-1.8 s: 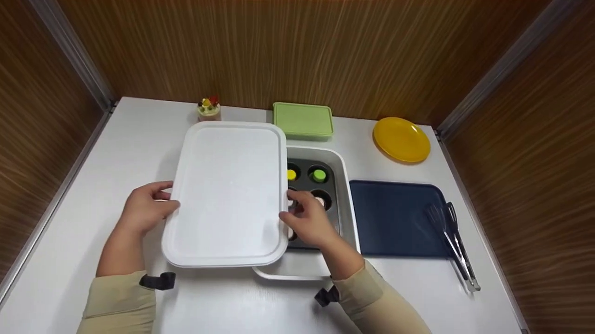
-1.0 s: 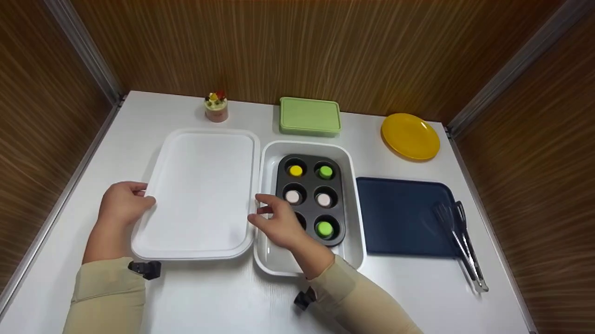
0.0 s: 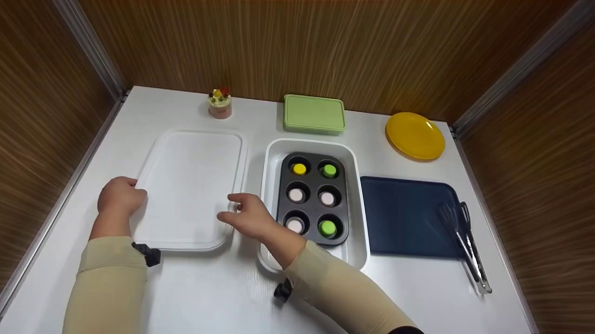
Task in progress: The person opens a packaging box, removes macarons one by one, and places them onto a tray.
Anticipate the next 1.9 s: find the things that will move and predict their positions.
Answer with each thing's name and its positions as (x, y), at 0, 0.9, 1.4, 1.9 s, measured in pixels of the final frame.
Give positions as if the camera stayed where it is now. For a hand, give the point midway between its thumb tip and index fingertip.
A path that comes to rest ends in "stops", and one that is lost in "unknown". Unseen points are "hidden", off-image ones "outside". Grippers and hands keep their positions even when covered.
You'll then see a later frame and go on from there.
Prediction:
left hand: (143, 186) (142, 185) (141, 183) (189, 168)
right hand: (229, 204) (221, 202) (224, 199) (264, 177)

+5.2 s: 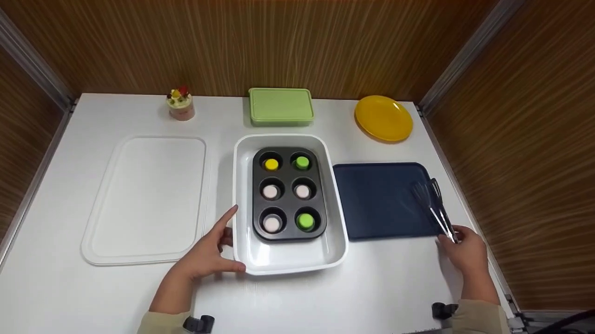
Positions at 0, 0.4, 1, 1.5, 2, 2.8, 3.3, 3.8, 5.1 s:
metal tongs: (438, 212) (437, 202) (403, 184) (374, 182) (347, 181) (315, 198) (300, 209) (295, 220) (296, 219)
right hand: (450, 230) (454, 220) (432, 203) (407, 200) (383, 200) (357, 207) (341, 214) (334, 222) (327, 222)

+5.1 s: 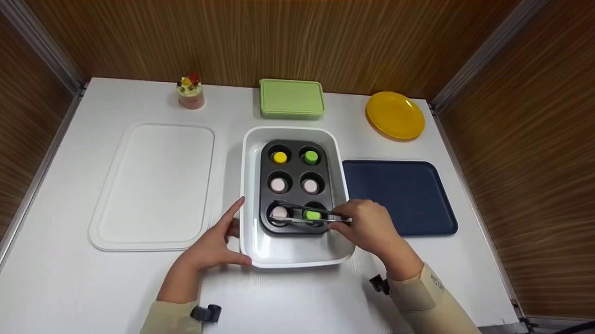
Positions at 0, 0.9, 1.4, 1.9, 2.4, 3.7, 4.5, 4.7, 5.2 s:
metal tongs: (311, 214) (309, 215) (308, 215) (310, 210) (326, 197) (381, 172) (382, 177) stops
pink macaron: (279, 214) (279, 214) (278, 214) (279, 206) (293, 189) (350, 157) (354, 165) stops
right hand: (335, 218) (334, 218) (335, 218) (341, 214) (360, 205) (407, 184) (407, 188) (404, 188) (401, 189)

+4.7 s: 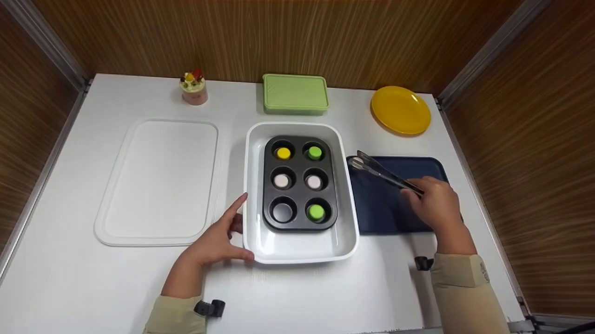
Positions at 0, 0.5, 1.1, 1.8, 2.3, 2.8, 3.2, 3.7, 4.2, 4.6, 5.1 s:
metal tongs: (385, 173) (383, 174) (383, 174) (382, 168) (362, 165) (336, 167) (322, 171) (315, 180) (312, 183) stops
right hand: (409, 184) (406, 185) (406, 184) (407, 181) (388, 178) (366, 177) (352, 180) (343, 186) (337, 188) stops

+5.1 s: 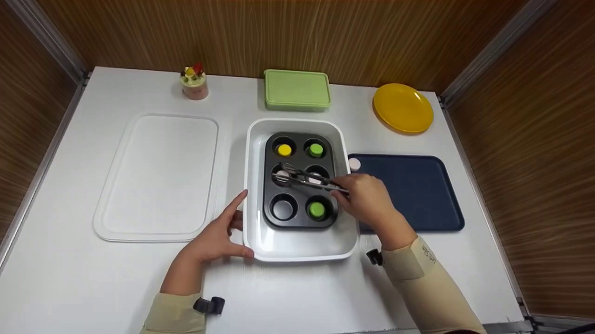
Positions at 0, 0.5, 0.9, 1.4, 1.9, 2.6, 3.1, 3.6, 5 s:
metal tongs: (311, 180) (311, 179) (311, 179) (316, 176) (339, 165) (391, 160) (415, 167) (419, 172) (418, 175)
pink macaron: (283, 175) (283, 175) (283, 175) (288, 167) (309, 152) (365, 141) (391, 147) (396, 157) (393, 165)
right hand: (336, 185) (335, 184) (335, 185) (342, 181) (367, 175) (418, 174) (440, 182) (444, 187) (441, 188)

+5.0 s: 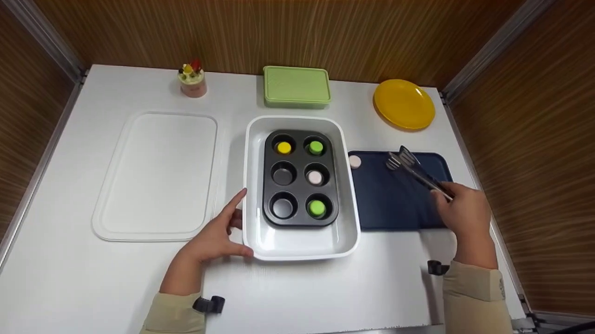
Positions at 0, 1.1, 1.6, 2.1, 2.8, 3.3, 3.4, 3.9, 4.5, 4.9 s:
metal tongs: (419, 172) (368, 143) (336, 138) (315, 142) (309, 147) (308, 147) (308, 147) (310, 143) (326, 138) (349, 132)
yellow macaron: (284, 148) (284, 148) (284, 148) (284, 148) (284, 148) (283, 145) (283, 145) (285, 140) (297, 132) (318, 122)
right hand: (443, 185) (395, 155) (364, 147) (340, 148) (334, 151) (331, 151) (331, 152) (336, 148) (351, 145) (374, 139)

